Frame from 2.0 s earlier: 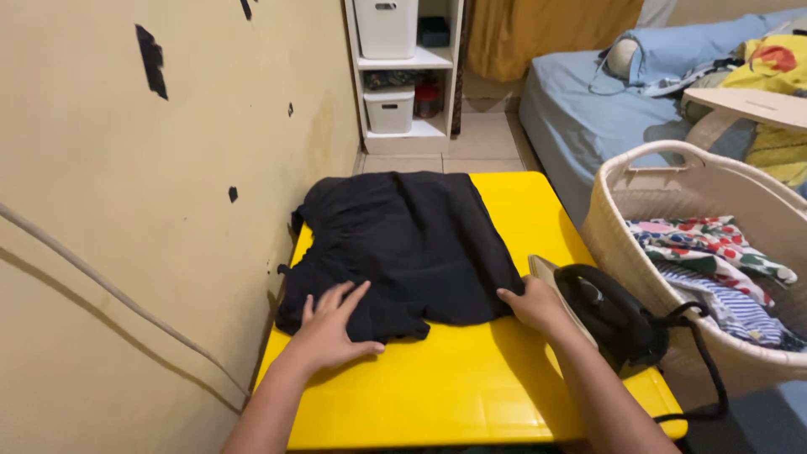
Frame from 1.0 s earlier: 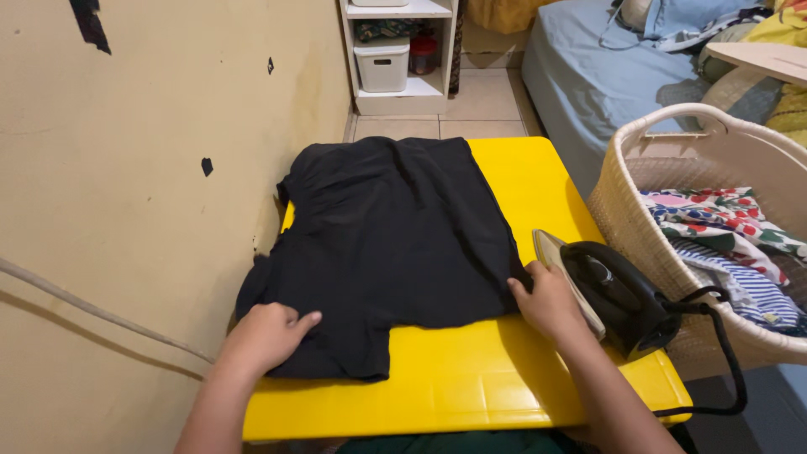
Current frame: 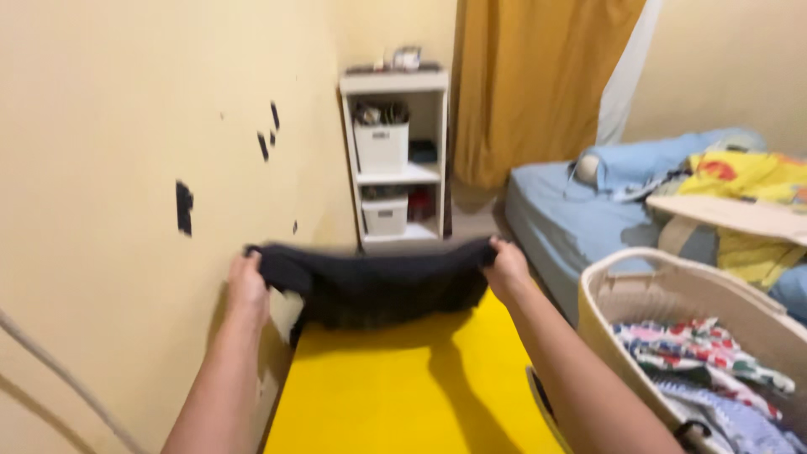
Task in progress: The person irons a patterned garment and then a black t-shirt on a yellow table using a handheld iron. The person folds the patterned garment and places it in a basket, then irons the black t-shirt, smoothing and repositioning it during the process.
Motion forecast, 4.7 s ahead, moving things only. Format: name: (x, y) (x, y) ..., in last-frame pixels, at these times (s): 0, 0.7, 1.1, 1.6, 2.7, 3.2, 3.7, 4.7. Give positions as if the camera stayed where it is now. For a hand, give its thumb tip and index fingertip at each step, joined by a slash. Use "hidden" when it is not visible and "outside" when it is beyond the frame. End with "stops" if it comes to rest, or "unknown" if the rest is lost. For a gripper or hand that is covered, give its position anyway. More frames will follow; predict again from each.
black t-shirt: (385, 285) (398, 362) (399, 387) (405, 378) (401, 389) stops
black corded iron: (545, 401) (545, 401) (545, 401) (545, 401) (600, 415) (466, 392) (472, 377) (485, 381)
left hand: (256, 250)/(263, 246) (300, 403)/(307, 397) outside/(319, 439) outside (533, 410)/(538, 372) (412, 380)/(400, 357) (412, 379)/(402, 356) (409, 381)/(404, 364)
right hand: (490, 233)/(481, 232) (522, 392)/(532, 375) (528, 417)/(538, 389) (509, 416)/(513, 385) (589, 380)/(598, 374) (449, 353)/(458, 356) (453, 339)/(471, 343) (458, 348)/(485, 347)

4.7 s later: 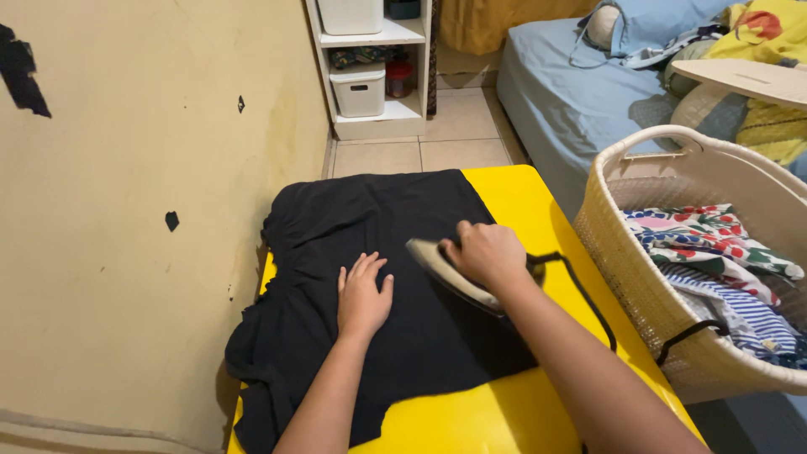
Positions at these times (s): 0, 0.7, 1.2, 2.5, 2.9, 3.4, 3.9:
black corded iron: (469, 275) (456, 278) (460, 276) (443, 257) (442, 254) (457, 251) (487, 259)
left hand: (388, 278)/(383, 261) (361, 274)/(365, 260) (355, 272)/(336, 252) (355, 253)/(352, 235) (354, 253)/(353, 235) (356, 253)/(354, 236) (364, 256)/(353, 240)
right hand: (441, 244)/(470, 241) (423, 261)/(453, 251) (430, 266)/(458, 248) (414, 245)/(442, 230) (414, 240)/(444, 227) (424, 221)/(453, 217) (464, 226)/(491, 224)

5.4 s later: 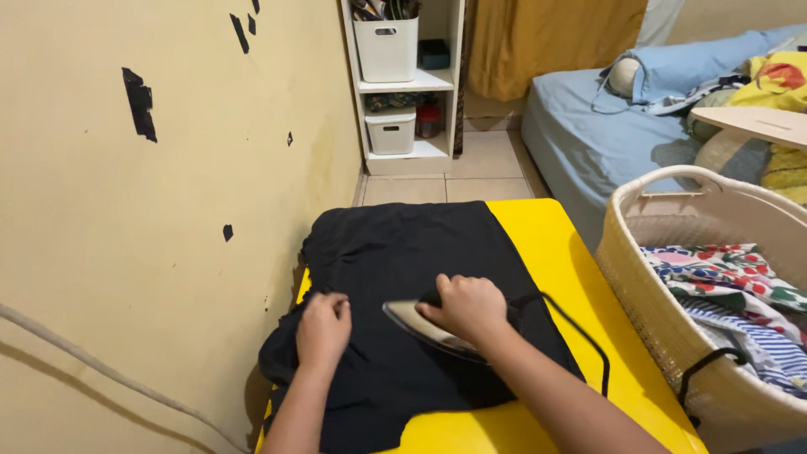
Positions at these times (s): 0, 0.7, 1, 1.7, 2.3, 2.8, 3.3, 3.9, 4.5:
black corded iron: (448, 325) (420, 284) (416, 292) (413, 287) (420, 269) (392, 272) (410, 290) (526, 292) (526, 340)
left hand: (345, 305)/(345, 301) (306, 287)/(292, 291) (302, 285)/(288, 288) (312, 288)/(296, 285) (312, 278)/(301, 272) (309, 279)/(300, 273) (309, 285)/(314, 283) (325, 285)/(325, 276) (427, 334)/(423, 320)
right hand: (418, 308)/(450, 297) (391, 280)/(422, 269) (387, 295)/(414, 278) (390, 280)/(416, 267) (398, 261)/(426, 255) (364, 284)/(389, 268) (379, 276)/(403, 271) (500, 265)/(526, 269) (490, 304)/(519, 305)

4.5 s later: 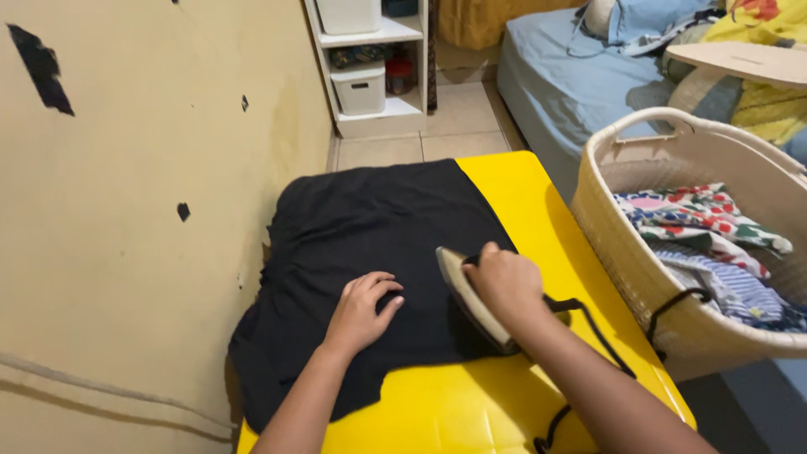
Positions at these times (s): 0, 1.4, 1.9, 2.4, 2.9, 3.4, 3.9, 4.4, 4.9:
black t-shirt: (375, 271) (350, 269) (343, 273) (339, 272) (339, 289) (328, 320) (332, 300) (350, 85) (369, 244)
black corded iron: (489, 303) (575, 354) stops
left hand: (402, 302)/(398, 288) (361, 344)/(359, 341) (380, 315)/(381, 342) (346, 345)/(343, 319) (292, 342)/(310, 306) (277, 343)/(279, 313) (265, 295)/(293, 283) (176, 119)/(180, 139) (315, 286)/(302, 250)
right hand: (464, 267)/(493, 265) (439, 294)/(424, 280) (401, 318)/(398, 313) (393, 297)/(398, 320) (408, 279)/(396, 276) (405, 321)/(421, 282) (454, 285)/(435, 288) (511, 115)/(501, 93) (456, 251)/(461, 251)

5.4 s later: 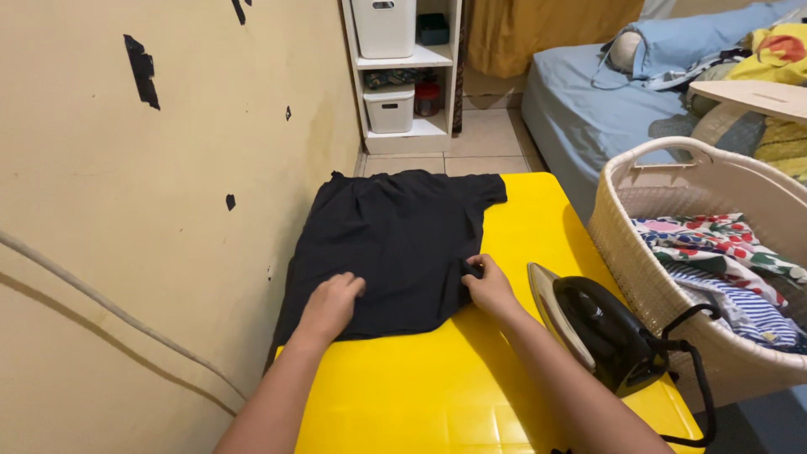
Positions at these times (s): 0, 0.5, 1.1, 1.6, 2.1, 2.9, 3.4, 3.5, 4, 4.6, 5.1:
black t-shirt: (391, 252) (387, 249) (382, 259) (390, 258) (385, 262) (380, 268) stops
black corded iron: (598, 330) (598, 330) (598, 330) (598, 330) (598, 330) (598, 330) (681, 285) (674, 286) (560, 259) (452, 214) (471, 233)
left hand: (354, 293)/(358, 291) (293, 285)/(291, 290) (285, 294)/(283, 292) (342, 302)/(324, 285) (366, 349)/(368, 339) (475, 288)/(473, 264) (478, 291)/(474, 267) (475, 288)/(468, 266) (436, 269)/(438, 246) (416, 264)/(402, 241) (411, 268)/(399, 246)
right hand: (464, 275)/(469, 262) (445, 268)/(445, 265) (467, 282)/(467, 275) (493, 306)/(496, 298) (501, 300)/(506, 298) (514, 304)/(518, 300) (554, 294)/(557, 283) (568, 287)/(575, 277) (518, 265)/(523, 249) (460, 224)/(465, 220) (466, 226)/(475, 226)

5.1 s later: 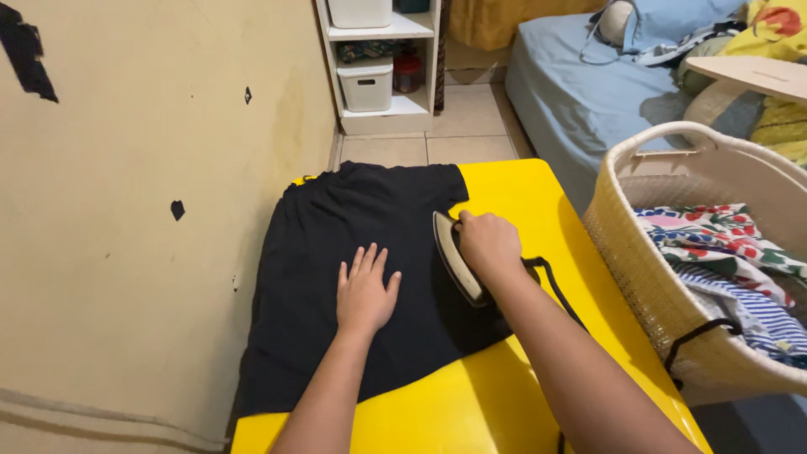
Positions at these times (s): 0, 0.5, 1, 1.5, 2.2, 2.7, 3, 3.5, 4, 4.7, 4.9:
black corded iron: (472, 261) (467, 279) (458, 303) (455, 256) (468, 255) (437, 298) (437, 253) (423, 302) (419, 307) (415, 312) (413, 322)
left hand: (396, 275)/(382, 250) (390, 282)/(381, 260) (382, 278)/(380, 265) (375, 277)/(374, 268) (359, 295)/(338, 267) (354, 294)/(336, 266) (352, 294)/(336, 268) (335, 293)/(336, 273) (332, 293)/(335, 273) (324, 291)/(335, 275) (322, 292)/(335, 278)
right hand: (455, 227)/(465, 225) (452, 246)/(468, 247) (435, 266)/(463, 264) (430, 219)/(453, 220) (442, 218)/(467, 220) (410, 274)/(439, 264) (405, 222)/(432, 217) (389, 281)/(420, 269) (388, 285)/(419, 278) (384, 289)/(413, 282) (378, 297)/(409, 290)

